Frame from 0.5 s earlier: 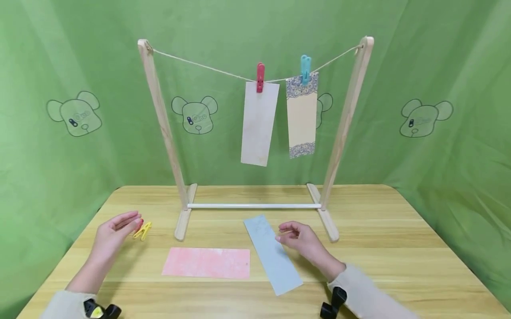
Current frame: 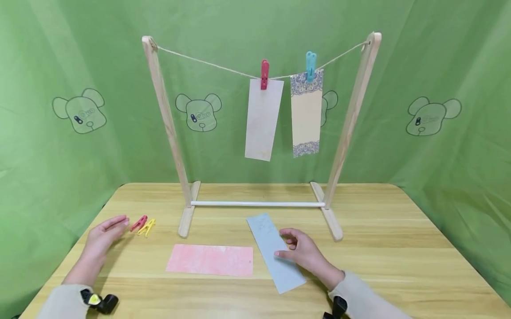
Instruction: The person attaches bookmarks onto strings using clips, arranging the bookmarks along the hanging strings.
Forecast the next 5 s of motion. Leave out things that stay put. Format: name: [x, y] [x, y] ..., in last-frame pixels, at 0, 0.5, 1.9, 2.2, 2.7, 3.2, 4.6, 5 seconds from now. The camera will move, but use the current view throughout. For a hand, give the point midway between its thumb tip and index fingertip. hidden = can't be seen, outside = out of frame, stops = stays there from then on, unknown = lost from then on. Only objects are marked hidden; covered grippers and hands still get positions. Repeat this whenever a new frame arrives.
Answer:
light blue bookmark: [275, 252] [275, 252] [273, 251] [274, 251] [274, 251] [276, 250] [250, 209] [241, 192]
red clip: [140, 223] [140, 223] [140, 225] [139, 225] [139, 226] [138, 226] [171, 199] [189, 189]
left hand: [145, 218] [149, 224] [153, 224] [152, 225] [150, 229] [149, 230] [183, 194] [200, 181]
right hand: [289, 242] [287, 246] [295, 244] [296, 244] [297, 243] [297, 240] [277, 214] [268, 198]

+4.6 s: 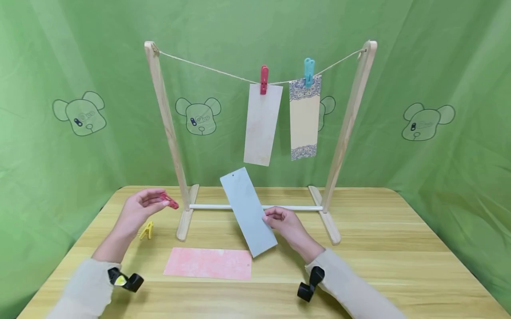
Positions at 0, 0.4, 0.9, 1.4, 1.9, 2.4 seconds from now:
light blue bookmark: [248, 212] [240, 195] [236, 175] [231, 166] [234, 155] [230, 142]
red clip: [170, 201] [189, 192] [195, 171] [201, 141] [214, 95] [216, 70]
left hand: [182, 196] [199, 183] [206, 163] [215, 128] [228, 81] [233, 54]
right hand: [276, 216] [267, 201] [263, 185] [258, 176] [261, 167] [258, 155]

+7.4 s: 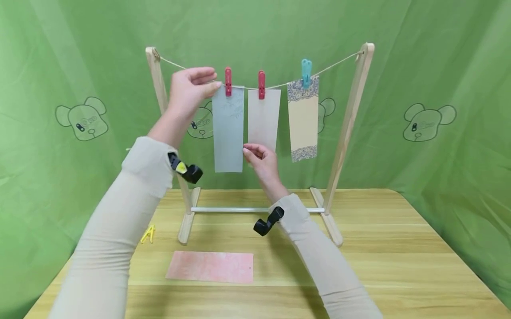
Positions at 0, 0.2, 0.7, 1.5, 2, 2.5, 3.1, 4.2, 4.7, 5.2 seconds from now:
pink bookmark: [211, 267] [211, 267] [211, 267] [211, 267] [211, 267] [210, 266] [213, 269] [218, 260] [221, 224] [220, 200]
yellow clip: [149, 234] [149, 234] [149, 234] [149, 234] [149, 234] [151, 234] [150, 234] [153, 231] [157, 211] [170, 187]
left hand: [230, 79] [217, 106] [191, 178] [166, 224] [160, 233] [163, 236] [163, 236] [166, 230] [169, 208] [181, 185]
right hand: [256, 149] [259, 155] [258, 201] [260, 237] [253, 250] [245, 257] [252, 257] [258, 249] [259, 231] [255, 215]

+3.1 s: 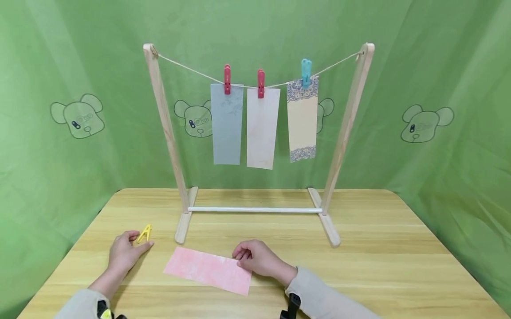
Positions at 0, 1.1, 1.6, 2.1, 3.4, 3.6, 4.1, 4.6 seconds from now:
pink bookmark: [209, 270] [214, 261] [218, 224] [217, 200] [206, 163] [205, 159] [205, 149] [201, 141]
yellow clip: [145, 234] [148, 230] [153, 209] [166, 185] [183, 103] [185, 95] [188, 71] [195, 56]
left hand: [158, 236] [161, 231] [165, 208] [177, 185] [195, 96] [197, 87] [199, 61] [208, 46]
right hand: [249, 259] [255, 251] [256, 232] [253, 216] [241, 183] [240, 180] [237, 173] [234, 167]

